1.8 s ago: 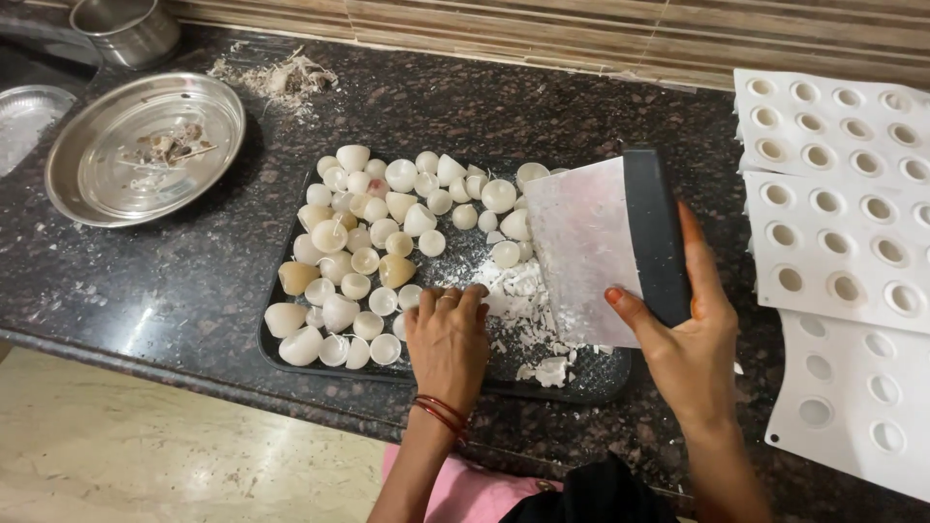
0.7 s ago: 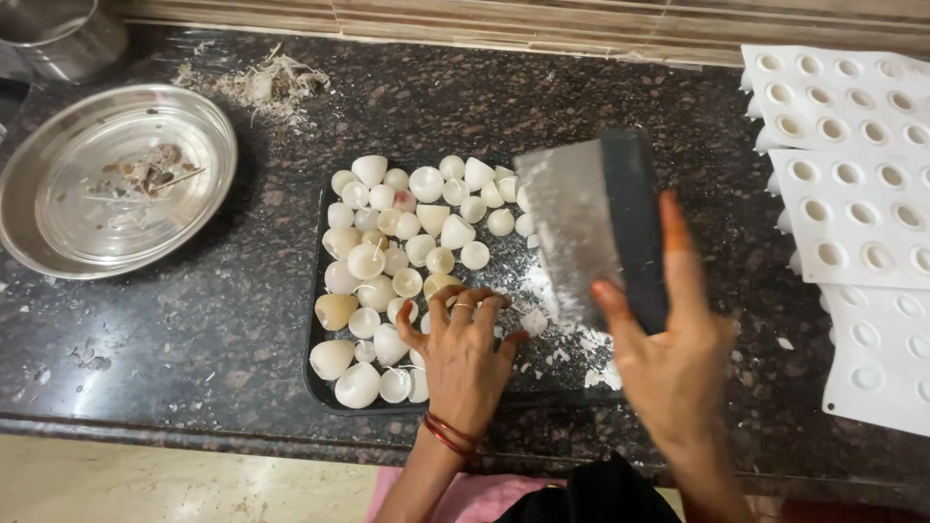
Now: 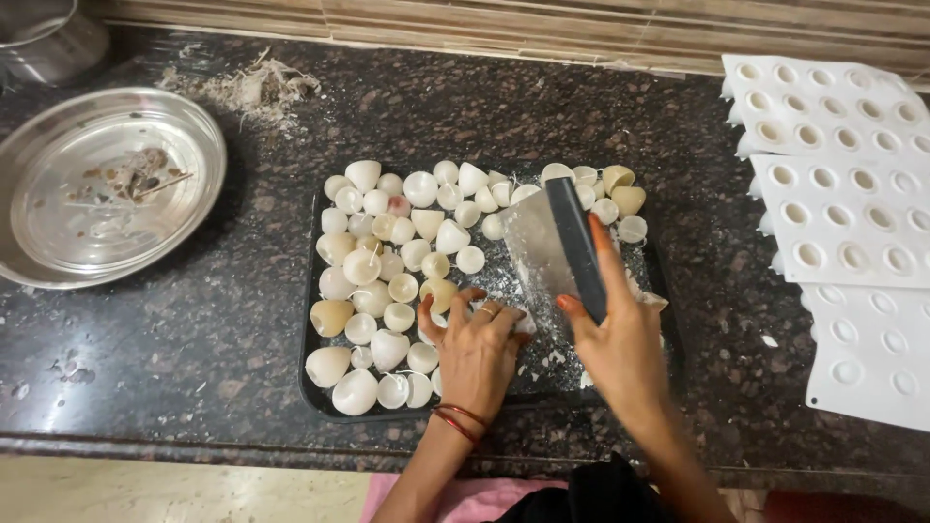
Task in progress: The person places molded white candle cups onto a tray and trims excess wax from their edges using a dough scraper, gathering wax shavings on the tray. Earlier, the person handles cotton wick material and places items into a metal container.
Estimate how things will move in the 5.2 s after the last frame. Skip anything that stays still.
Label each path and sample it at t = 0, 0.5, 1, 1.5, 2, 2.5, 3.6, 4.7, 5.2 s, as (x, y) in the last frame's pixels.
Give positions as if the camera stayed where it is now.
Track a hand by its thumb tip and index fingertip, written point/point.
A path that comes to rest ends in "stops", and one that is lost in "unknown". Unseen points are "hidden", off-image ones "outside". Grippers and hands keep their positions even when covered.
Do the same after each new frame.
metal dough scraper with dark handle: (552, 254) (626, 220) (581, 250) (526, 273) (633, 263) (719, 253) (706, 249) (587, 272) (569, 269)
small white wax candle cup: (523, 323) (523, 322) (524, 327) (526, 331) (527, 336) (487, 370) (487, 370) hidden hidden
conical white wax candle cup: (551, 227) (551, 227) (551, 227) (551, 227) (551, 227) (551, 227) (535, 240) (525, 305) (525, 306)
left hand: (524, 337)/(518, 318) (524, 334)/(514, 319) (516, 337)/(494, 323) (495, 322)/(489, 303) (547, 346)/(528, 315) (596, 357)/(592, 335) (551, 250)/(518, 235) (533, 328)/(512, 288) (526, 327)/(517, 289)
right hand: (556, 302)/(593, 219) (614, 278)/(696, 199) (584, 300)/(641, 231) (547, 319)/(564, 245) (636, 307)/(703, 227) (712, 295)/(805, 226) (696, 293)/(787, 222) (595, 314)/(643, 237) (579, 312)/(619, 233)

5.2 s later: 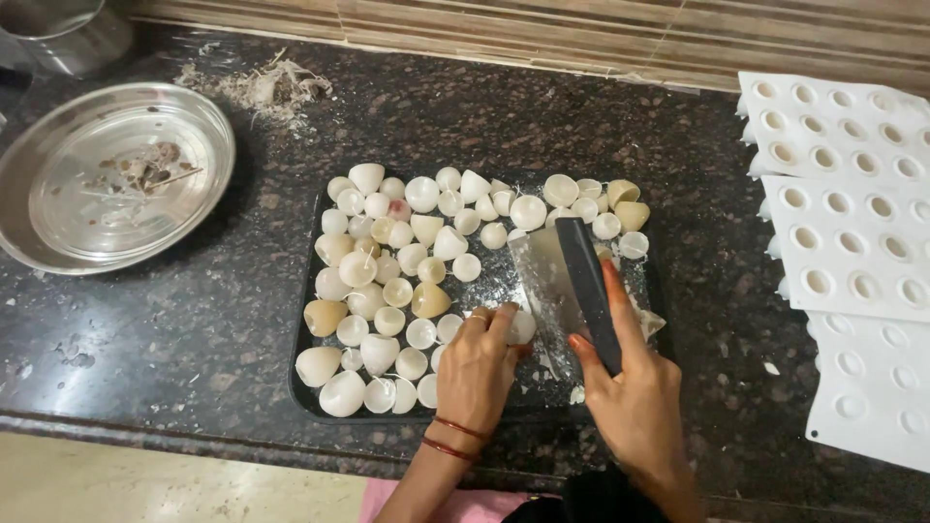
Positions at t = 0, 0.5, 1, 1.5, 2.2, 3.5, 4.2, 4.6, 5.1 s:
metal dough scraper with dark handle: (564, 295) (612, 267) (628, 247) (615, 242) (541, 277) (611, 263) (537, 269) (530, 278) (530, 272)
conical white wax candle cup: (520, 327) (522, 327) (516, 330) (516, 326) (511, 335) (508, 331) (503, 324) stops
left hand: (520, 348)/(513, 310) (516, 342)/(513, 311) (510, 343)/(506, 312) (511, 346)/(505, 312) (506, 351)/(500, 317) (504, 344)/(496, 312) (498, 344)/(490, 313) stops
right hand: (572, 338)/(615, 262) (598, 330)/(634, 271) (614, 301)/(682, 226) (607, 296)/(665, 221) (552, 321)/(591, 249) (602, 318)/(643, 261) (556, 322)/(586, 248) (543, 325)/(570, 254) (544, 315)/(573, 238)

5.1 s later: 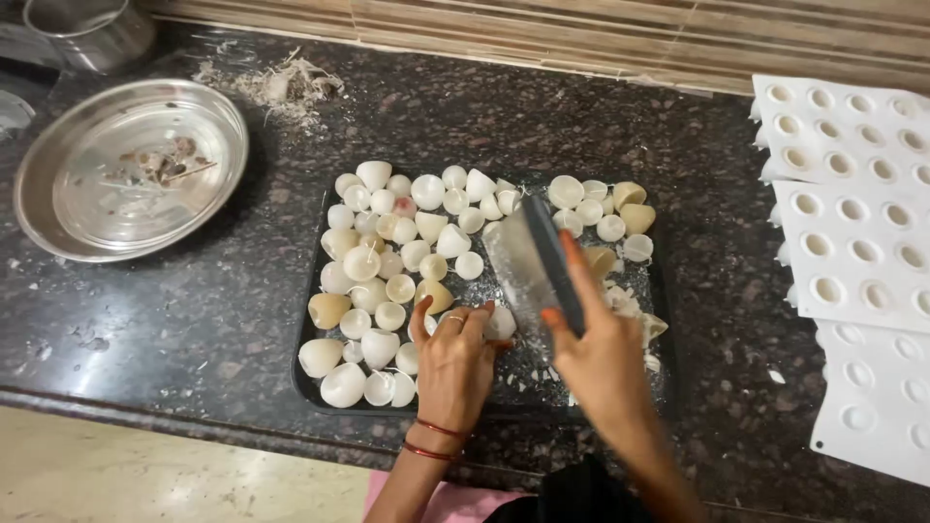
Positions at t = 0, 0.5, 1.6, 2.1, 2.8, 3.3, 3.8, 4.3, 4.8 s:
metal dough scraper with dark handle: (532, 269) (543, 258) (570, 238) (513, 254) (631, 253) (610, 259) (564, 268) (637, 225) (658, 215)
conical white wax candle cup: (500, 323) (501, 319) (499, 325) (493, 316) (531, 339) (526, 345) (517, 323) stops
left hand: (497, 341)/(489, 308) (496, 342)/(489, 309) (495, 339)/(488, 306) (484, 339)/(483, 304) (529, 326)/(509, 320) (525, 374)/(534, 332) (533, 344)/(513, 306) (518, 338)/(508, 302) (511, 335)/(505, 299)
right hand: (546, 312)/(576, 236) (560, 301)/(603, 231) (553, 292)/(594, 234) (541, 283)/(583, 222) (628, 294)/(711, 220) (609, 298)/(681, 225) (568, 309)/(620, 235) (615, 282)/(696, 219) (634, 262)/(722, 203)

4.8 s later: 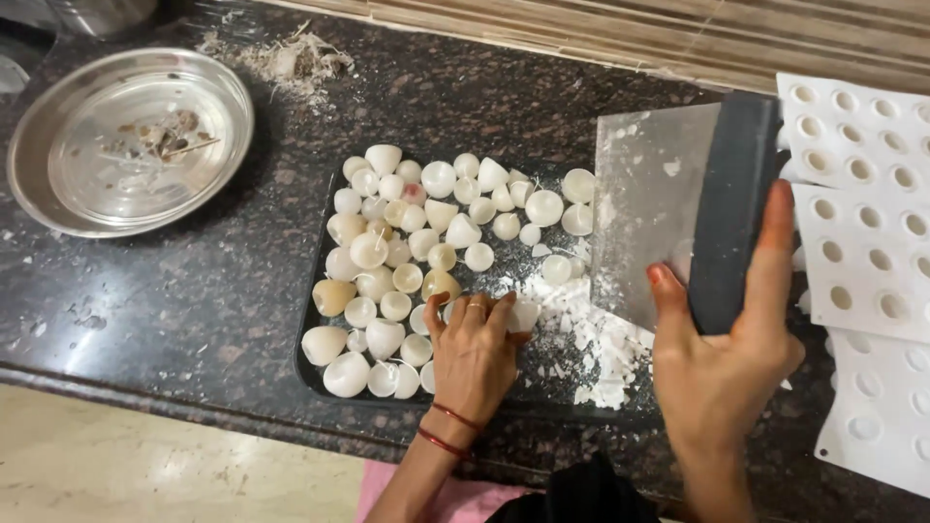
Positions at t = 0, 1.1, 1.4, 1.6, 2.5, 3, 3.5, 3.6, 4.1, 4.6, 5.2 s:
metal dough scraper with dark handle: (680, 218) (535, 262) (670, 217) (533, 262) (545, 259) (554, 257) (555, 265) (599, 245) (639, 241) (659, 254) (647, 272)
left hand: (515, 334)/(511, 297) (508, 333)/(509, 305) (510, 335)/(506, 304) (507, 332)/(507, 305) (511, 337)/(507, 306) (508, 333)/(505, 307) (506, 333)/(503, 304) (503, 332)/(501, 303) (497, 334)/(498, 303) (518, 341)/(500, 305) (528, 320)/(530, 287)
right hand: (651, 265)/(749, 208) (560, 304)/(608, 241) (652, 278)/(744, 218) (555, 304)/(599, 234) (577, 295)/(622, 241) (569, 287)/(629, 227) (561, 303)/(620, 245) (583, 298)/(655, 243) (602, 290)/(689, 251) (642, 287)/(738, 233) (640, 311)/(736, 246)

